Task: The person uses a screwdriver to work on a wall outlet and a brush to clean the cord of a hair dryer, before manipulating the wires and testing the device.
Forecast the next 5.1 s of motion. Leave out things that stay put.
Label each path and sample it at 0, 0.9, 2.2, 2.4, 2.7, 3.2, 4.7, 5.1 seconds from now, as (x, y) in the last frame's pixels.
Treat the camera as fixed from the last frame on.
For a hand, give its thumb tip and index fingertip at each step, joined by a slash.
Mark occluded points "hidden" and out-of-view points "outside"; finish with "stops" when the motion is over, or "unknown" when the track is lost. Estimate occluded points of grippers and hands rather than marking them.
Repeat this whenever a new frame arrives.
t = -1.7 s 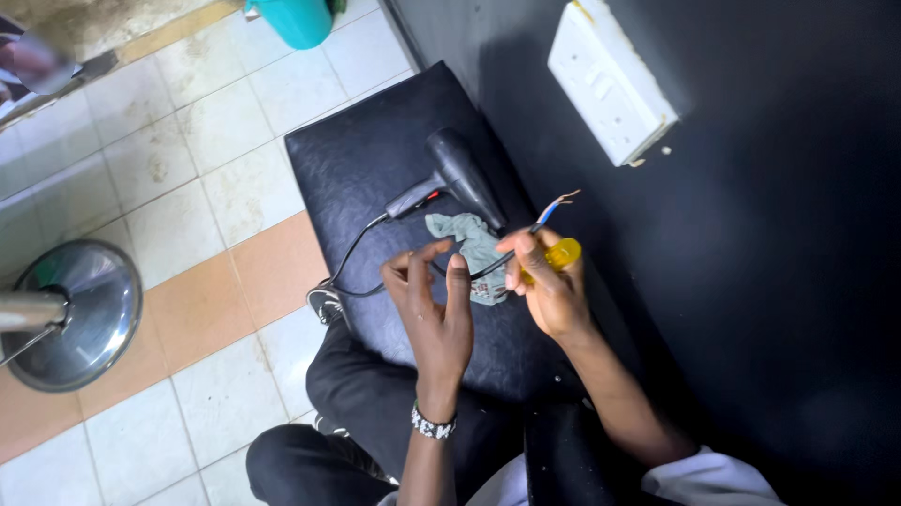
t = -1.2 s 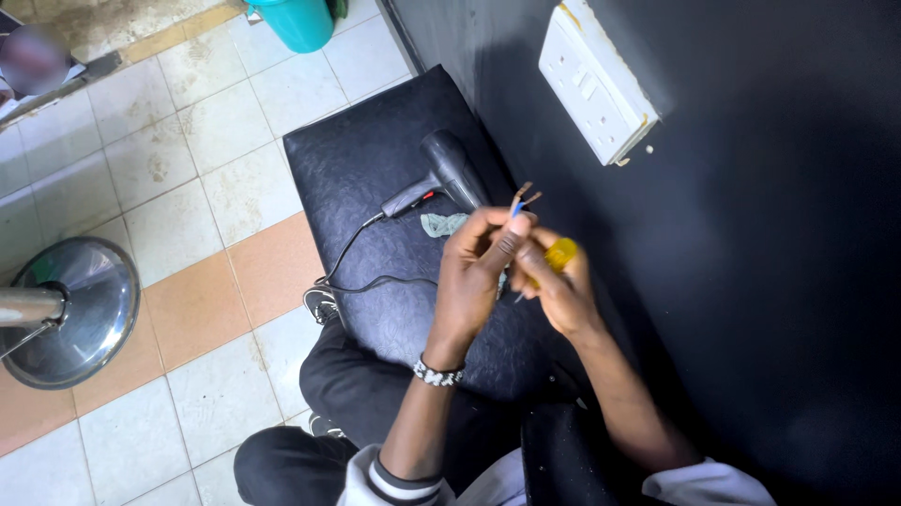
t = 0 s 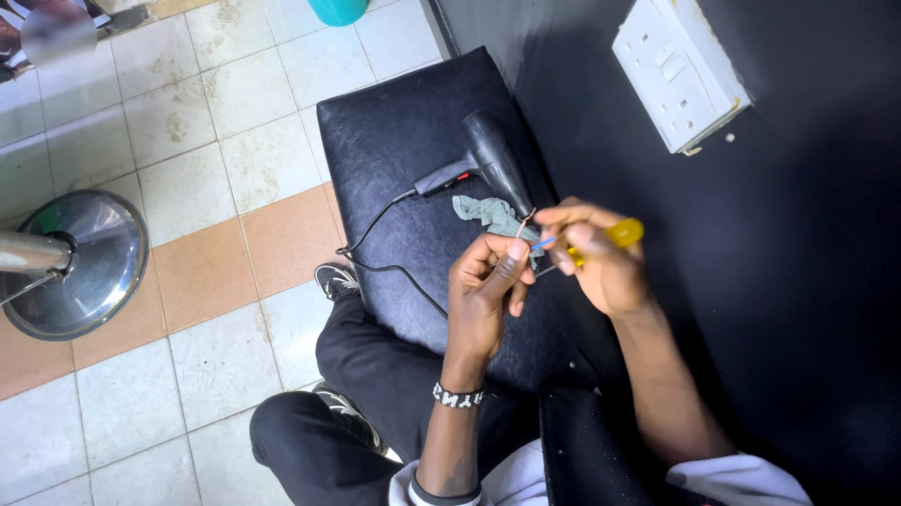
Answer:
yellow-handled screwdriver: (598, 245) (596, 229) (585, 241) (580, 246) (581, 247) (593, 229) (565, 162) (568, 158)
black hair dryer cord with stripped wires: (524, 247) (544, 262) (518, 247) (510, 249) (511, 252) (474, 245) (579, 278) (508, 265)
left hand: (515, 245)/(525, 257) (541, 263)/(542, 276) (515, 249)/(525, 250) (506, 250)/(515, 251) (506, 251)/(515, 249) (466, 243)/(479, 243) (567, 271)/(583, 281) (497, 255)/(512, 263)
right hand: (581, 231)/(548, 222) (575, 224)/(562, 238) (549, 237)/(540, 238) (540, 240)/(536, 242) (543, 242)/(541, 245) (614, 218)/(595, 220) (543, 174)/(533, 155) (553, 179)/(530, 161)

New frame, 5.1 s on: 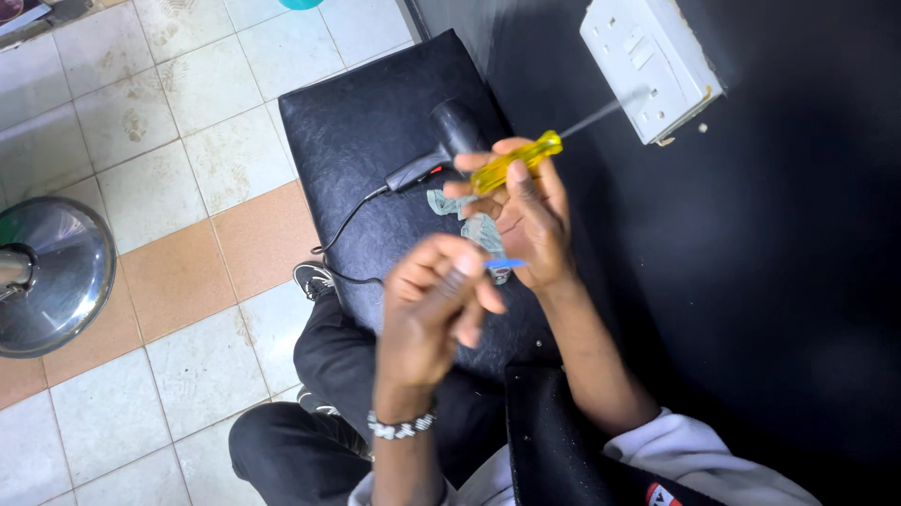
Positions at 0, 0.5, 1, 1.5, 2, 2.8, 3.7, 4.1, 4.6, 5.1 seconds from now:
yellow-handled screwdriver: (539, 148) (514, 152) (513, 147) (529, 144) (533, 136) (514, 133) (446, 262) (441, 256) stops
black hair dryer cord with stripped wires: (479, 263) (436, 89) (474, 134) (470, 232) (461, 232) (407, 271) (358, 257) (354, 272) (343, 282) (334, 307)
left hand: (466, 253)/(483, 260) (435, 94)/(439, 90) (469, 144)/(479, 131) (472, 168)/(486, 165) (458, 181)/(471, 183) (503, 205)/(505, 195) (354, 253)/(365, 247) (354, 267)/(364, 261) (350, 270)/(354, 262) (329, 306)/(335, 297)
right hand: (524, 170)/(500, 151) (503, 175)/(479, 167) (507, 170)/(476, 151) (518, 159)/(492, 135) (522, 152)/(503, 116) (519, 141)/(484, 126) (437, 281)/(453, 277) (436, 272)/(449, 240) (376, 304)/(370, 268) (355, 294)/(351, 298)

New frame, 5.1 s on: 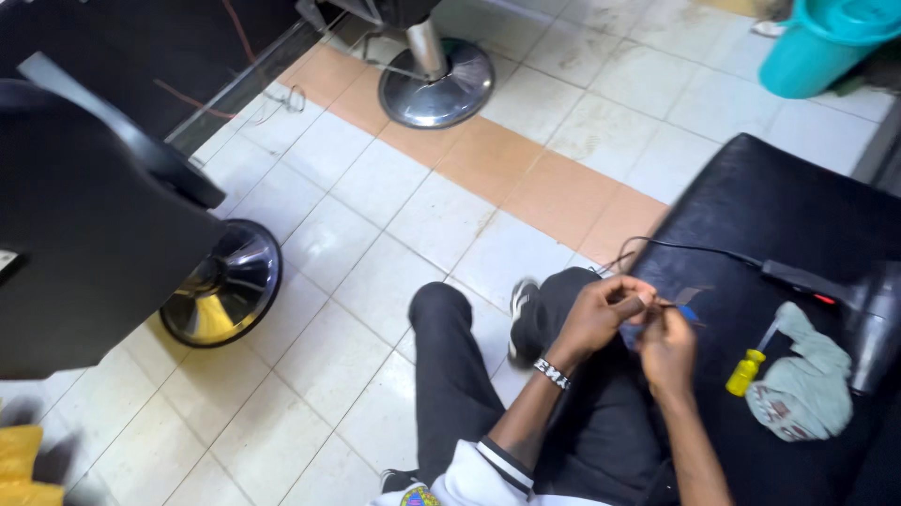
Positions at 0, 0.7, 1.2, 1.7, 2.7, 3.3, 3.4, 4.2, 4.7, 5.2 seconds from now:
black hair dryer cord with stripped wires: (659, 302) (645, 252) stops
left hand: (644, 294)/(649, 293) (508, 235)/(516, 237) (418, 233)/(416, 246) (310, 240)/(312, 252) (209, 88)/(213, 91) outside outside outside outside outside

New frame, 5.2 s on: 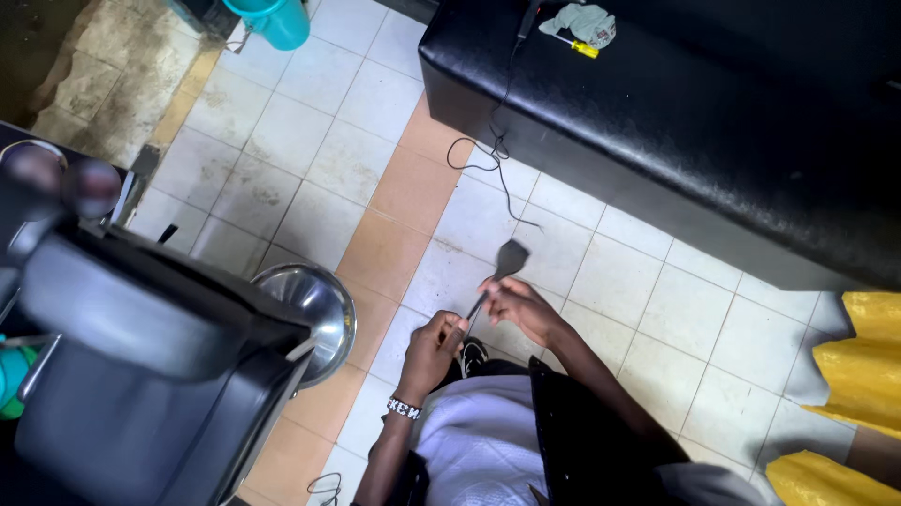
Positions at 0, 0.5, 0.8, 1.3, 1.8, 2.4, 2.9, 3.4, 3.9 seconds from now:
black hair dryer cord with stripped wires: (496, 157) (496, 157) (496, 157) (496, 157) (496, 157) (491, 194) (480, 192) (517, 110) outside
black tint brush: (489, 287) (548, 90) (548, 44) (524, 43) (503, 148) (499, 204) (479, 193) (576, 61) outside
left hand: (464, 322)/(460, 328) (462, 196)/(458, 207) (455, 147)/(459, 154) (533, 132)/(536, 135) (548, 182)/(551, 183) (522, 200)/(520, 200) (525, 188)/(522, 195) (547, 108)/(525, 112) (601, 27)/(588, 28)
right hand: (489, 289)/(480, 296) (548, 108)/(539, 118) (542, 71)/(537, 79) (516, 64)/(522, 86) (515, 150)/(510, 156) (509, 197)/(503, 201) (486, 187)/(483, 195) (562, 88)/(557, 101) outside

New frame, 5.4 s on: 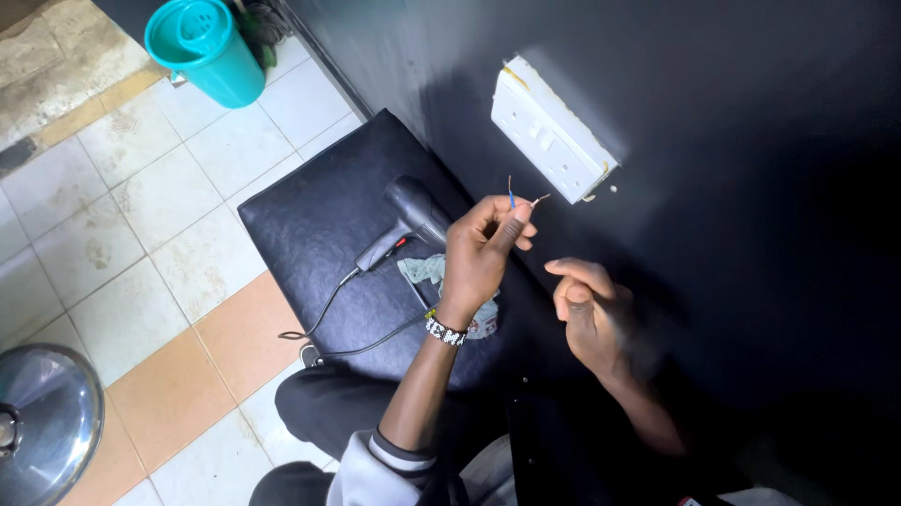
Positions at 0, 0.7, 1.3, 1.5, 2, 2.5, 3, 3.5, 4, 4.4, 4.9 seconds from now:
black hair dryer cord with stripped wires: (517, 214) (510, 209) (511, 213) (520, 223) (501, 208) (514, 210) (522, 202) (529, 203) (540, 213) (542, 209) (553, 219)
black tint brush: (619, 323) (579, 302) (496, 279) (507, 283) (535, 296) (519, 278) (517, 270) (533, 269) (537, 256) stops
left hand: (526, 211)/(529, 211) (517, 205)/(525, 207) (523, 214)/(528, 211) (531, 219)/(535, 218) (509, 204)/(512, 205) (520, 204)/(514, 208) (516, 207)/(524, 191) (521, 209)/(533, 194) (536, 214)/(548, 210) (525, 205)/(551, 194) (538, 204)/(558, 193)
right hand: (577, 280)/(556, 269) (552, 261)/(537, 237) (530, 266)/(525, 256) (517, 274)/(510, 276) (550, 270)/(540, 276) (544, 243)/(522, 251) (547, 237)/(519, 240) (561, 238)/(538, 247) (571, 225)/(549, 236) (577, 223)/(552, 230) (576, 225)/(549, 238)

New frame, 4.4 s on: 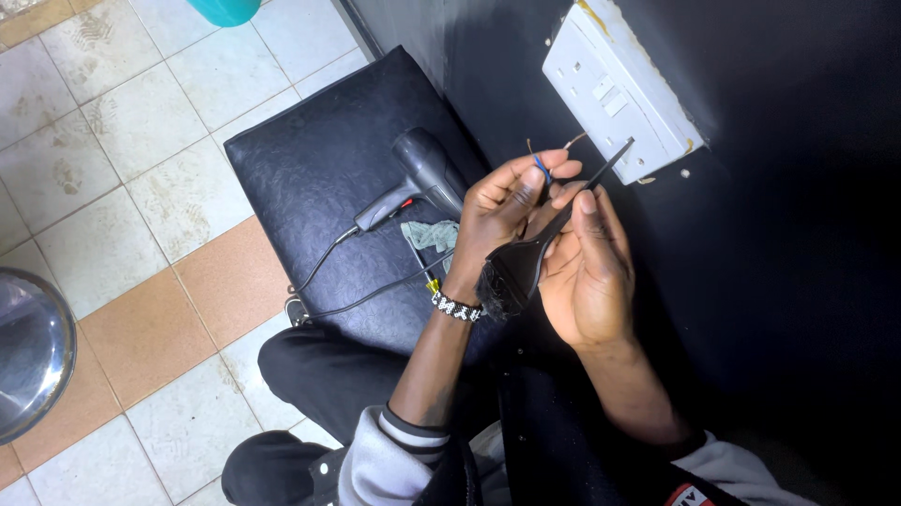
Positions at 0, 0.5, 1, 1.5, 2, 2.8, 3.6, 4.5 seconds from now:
black hair dryer cord with stripped wires: (546, 174) (557, 187) (561, 203) (567, 216) (575, 219) (579, 212) (575, 203) (572, 182)
black tint brush: (550, 231) (550, 231) (613, 245) (678, 259) (693, 278) (672, 279) (655, 273) (655, 271)
left hand: (534, 170)/(564, 159) (548, 170)/(570, 158) (559, 171)/(573, 180) (567, 184)/(574, 199) (585, 185)/(581, 202) (598, 180)/(596, 198) (592, 177)/(596, 190) (567, 179)/(575, 167)
right hand: (594, 195)/(566, 201) (595, 197)/(563, 210) (623, 200)/(597, 215) (655, 213)/(639, 230) (665, 249)/(654, 243) (661, 248)/(635, 243) (638, 221)/(625, 242) (646, 215)/(627, 235)

